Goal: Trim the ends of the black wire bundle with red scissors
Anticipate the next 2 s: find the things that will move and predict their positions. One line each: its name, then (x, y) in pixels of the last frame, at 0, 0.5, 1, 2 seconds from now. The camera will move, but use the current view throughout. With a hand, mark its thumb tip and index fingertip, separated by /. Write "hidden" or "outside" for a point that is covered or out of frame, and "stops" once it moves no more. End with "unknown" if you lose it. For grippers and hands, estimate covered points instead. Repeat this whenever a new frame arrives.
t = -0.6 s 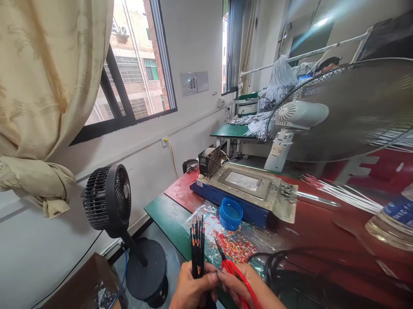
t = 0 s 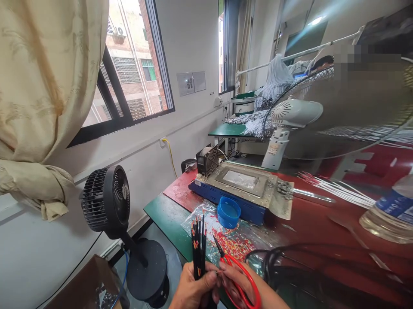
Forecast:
left hand: (215, 272)/(221, 283) (218, 279)/(220, 290) (217, 278)/(220, 284) (213, 269)/(215, 273)
right hand: (220, 261)/(225, 282) (217, 265)/(229, 295) (218, 262)/(229, 291) (216, 259)/(222, 288)

